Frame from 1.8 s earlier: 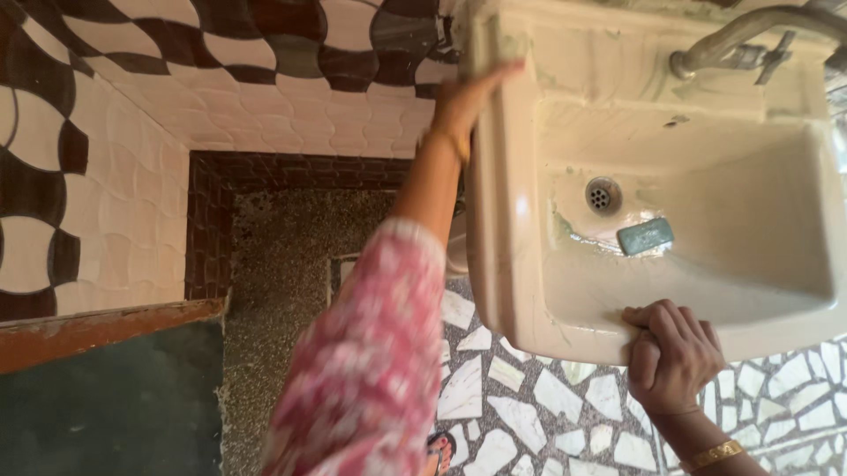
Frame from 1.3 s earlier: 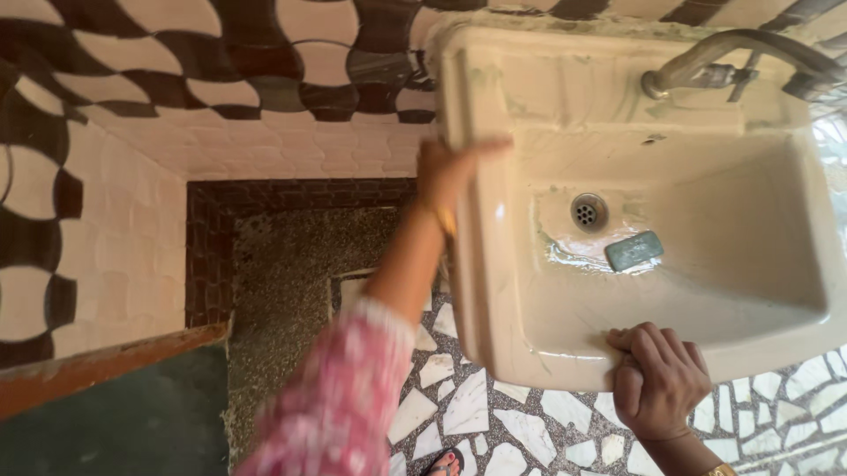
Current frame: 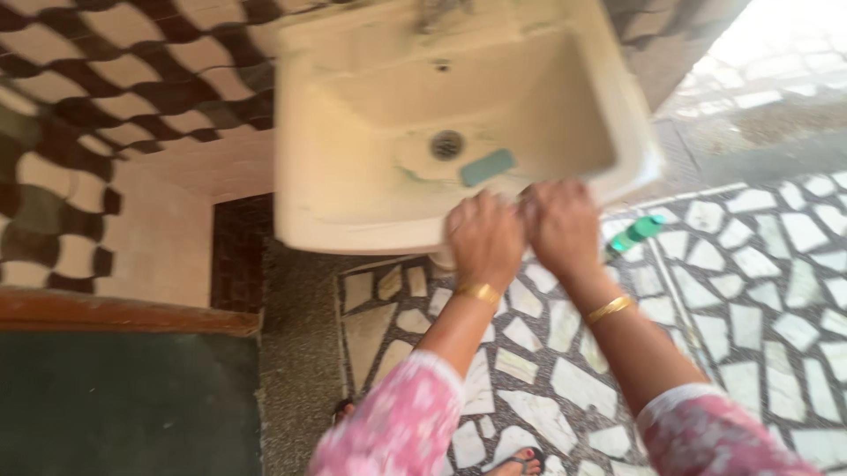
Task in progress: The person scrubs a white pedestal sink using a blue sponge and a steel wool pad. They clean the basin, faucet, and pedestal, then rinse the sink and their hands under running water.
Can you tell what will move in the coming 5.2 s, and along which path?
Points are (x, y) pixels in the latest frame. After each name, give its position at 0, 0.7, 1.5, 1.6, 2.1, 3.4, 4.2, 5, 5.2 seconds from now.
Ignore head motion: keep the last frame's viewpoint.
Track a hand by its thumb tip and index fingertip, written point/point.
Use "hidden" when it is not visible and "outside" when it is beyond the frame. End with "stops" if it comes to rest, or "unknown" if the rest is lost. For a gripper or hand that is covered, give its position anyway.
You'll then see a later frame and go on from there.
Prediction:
dark steel wool pad: (528, 196) (643, 127) (580, 107) (576, 115) (594, 108) hidden hidden hidden hidden
left hand: (515, 212)/(505, 212) (632, 147)/(593, 118) (622, 32)/outside (609, 28)/outside (600, 27)/outside (604, 7)/outside (600, 14)/outside (607, 4)/outside (610, 0)/outside
right hand: (524, 196)/(530, 194) (645, 162)/(659, 122) (587, 101)/(572, 91) (586, 99)/(564, 100) (597, 80)/(576, 100) (606, 90)/(575, 104) (599, 120)/(582, 132) (620, 141)/(604, 136) (581, 101)/(576, 78)

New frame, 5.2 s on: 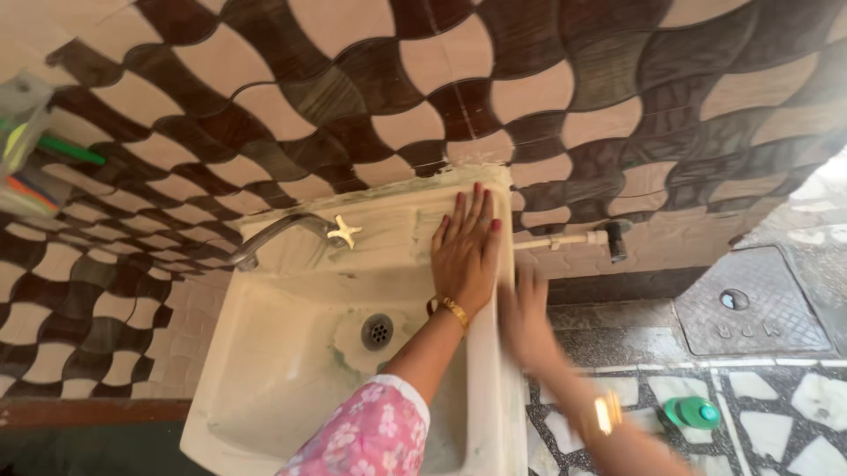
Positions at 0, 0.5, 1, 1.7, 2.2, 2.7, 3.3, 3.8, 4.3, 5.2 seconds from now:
dark steel wool pad: hidden hidden (395, 451) (347, 453) (317, 455) (420, 406) (331, 349) (309, 330) hidden hidden
blue rectangular sponge: (387, 363) (387, 363) (387, 363) (387, 363) (387, 363) (387, 363) (308, 374) (289, 346) (344, 352) (344, 352)
left hand: (493, 219)/(483, 184) (498, 203)/(476, 168) (451, 432)/(463, 389) (236, 419)/(250, 418) (319, 472)/(329, 468) (237, 353)/(225, 299) (267, 297)/(248, 233) (278, 290)/(250, 214) (253, 321)/(220, 265) (263, 289)/(224, 234)
right hand: (501, 299)/(499, 270) (505, 266)/(513, 245) outside/(395, 443) (266, 430)/(273, 416) outside/(315, 457) (417, 422)/(432, 404) (321, 397)/(327, 356) (303, 378)/(300, 336) (345, 312)/(314, 288) (254, 245)/(258, 211)

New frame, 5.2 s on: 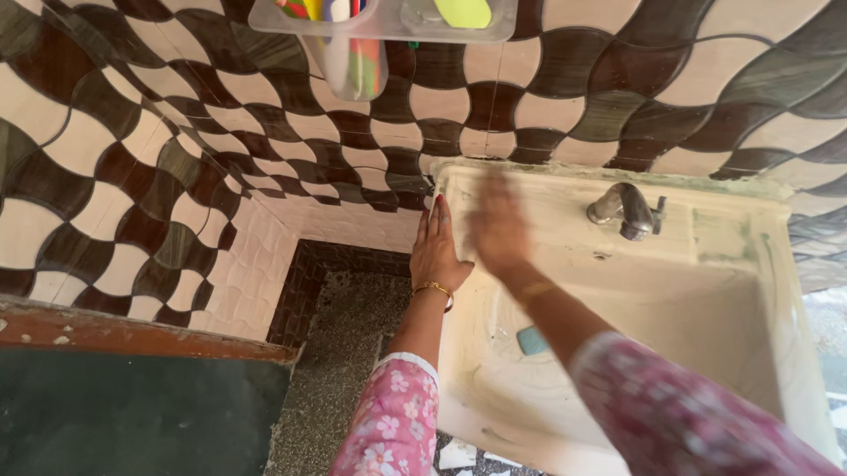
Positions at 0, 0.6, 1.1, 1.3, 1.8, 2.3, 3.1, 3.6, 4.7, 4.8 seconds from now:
dark steel wool pad: hidden (473, 180) (447, 293) (448, 356) (697, 449) (729, 409) (776, 350) hidden (619, 175) (617, 179)
left hand: (473, 266)/(437, 195) (462, 260)/(431, 185) (432, 356)/(421, 316) (433, 379)/(422, 344) (673, 455)/(655, 456) (501, 422)/(492, 411) (756, 439)/(717, 418) (789, 456)/(726, 402) (609, 184)/(592, 194) (599, 188)/(582, 197)
right hand: (469, 216)/(482, 179) (455, 217)/(463, 187) (426, 335)/(427, 306) (435, 412)/(432, 371) outside/(696, 460) (497, 460)/(518, 420) (751, 394)/(767, 347) (637, 264)/(633, 209) (624, 175)/(616, 180) (615, 175)/(607, 172)

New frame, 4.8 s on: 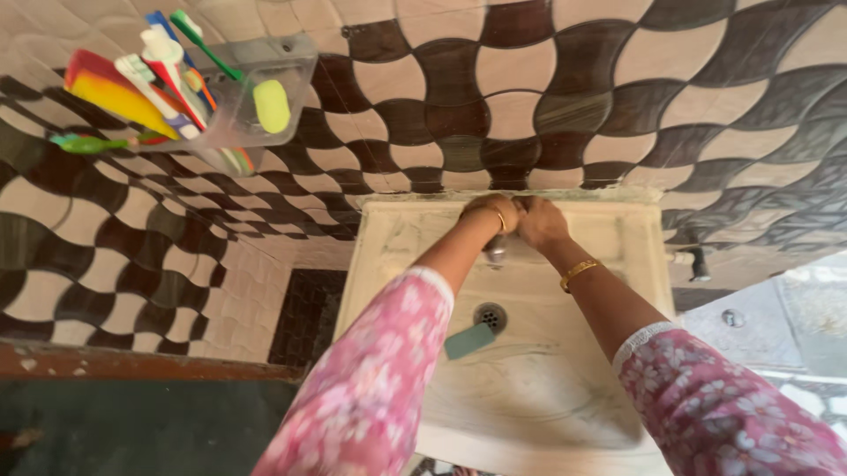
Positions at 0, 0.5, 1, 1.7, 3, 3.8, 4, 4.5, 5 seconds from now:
dark steel wool pad: (520, 205) (523, 375) stops
chrome cross-shaped faucet handle: (521, 244) (521, 244) (521, 238) (533, 226) stops
left hand: (507, 214)/(498, 222) (495, 224)/(490, 225) (516, 278)/(510, 266) (463, 275)/(488, 262) (443, 280)/(468, 280) (492, 258)/(500, 252) (488, 264)/(499, 251) (466, 280)/(486, 271) (444, 255)/(467, 259)
right hand: (516, 202)/(516, 199) (522, 311)/(521, 310) (511, 235)/(503, 226) (468, 257)/(467, 244) (513, 275)/(511, 277) (470, 249)/(474, 260) (476, 227)/(478, 234) (528, 275)/(506, 265) (501, 268)/(494, 266)

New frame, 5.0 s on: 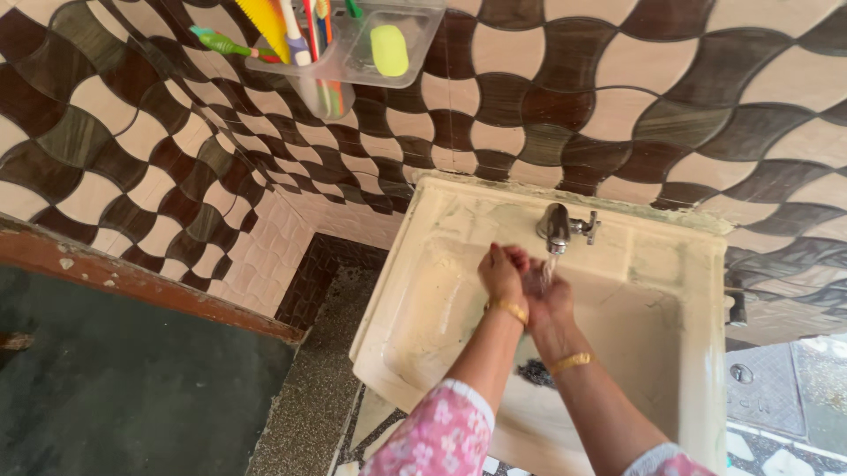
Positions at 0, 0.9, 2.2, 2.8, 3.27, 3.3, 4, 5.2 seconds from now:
left hand: (493, 242)/(517, 250) (434, 187)/(408, 167) (516, 273)/(532, 275) (503, 255)/(524, 266) (505, 233)/(500, 223) (506, 237)/(496, 228) (557, 282)/(554, 266) (555, 255)/(570, 258)
right hand: (546, 265)/(541, 262) (446, 208)/(451, 180) (560, 269)/(603, 240) (567, 283)/(564, 283) (519, 233)/(515, 220) (508, 235)/(510, 219) (597, 264)/(622, 235) (610, 254)/(617, 248)

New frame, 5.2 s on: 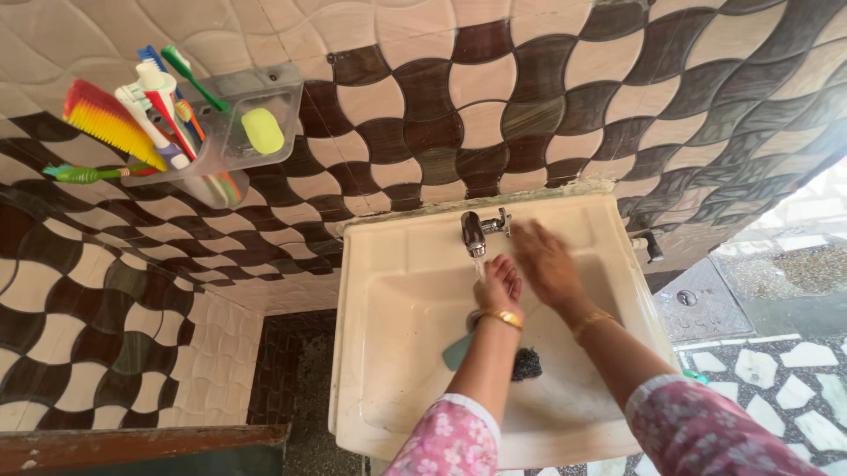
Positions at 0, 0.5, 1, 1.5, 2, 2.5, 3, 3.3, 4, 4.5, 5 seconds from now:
left hand: (490, 258)/(503, 256) (452, 276)/(472, 271) (454, 262)/(473, 263) (462, 269)/(480, 266) (464, 266)/(481, 263) (375, 268)/(382, 259) (349, 391)/(346, 363) (412, 411)/(391, 379) (443, 273)/(471, 267) (442, 269)/(468, 266) (453, 261)/(478, 263)
right hand: (531, 241)/(536, 234) (515, 272)/(504, 268) (515, 266)/(511, 267) (520, 265)/(518, 267) (521, 258)/(519, 263) (402, 275)/(390, 274) (354, 411)/(346, 374) (420, 430)/(428, 410) (513, 259)/(497, 261) (506, 263)/(495, 263) (511, 263)/(507, 266)

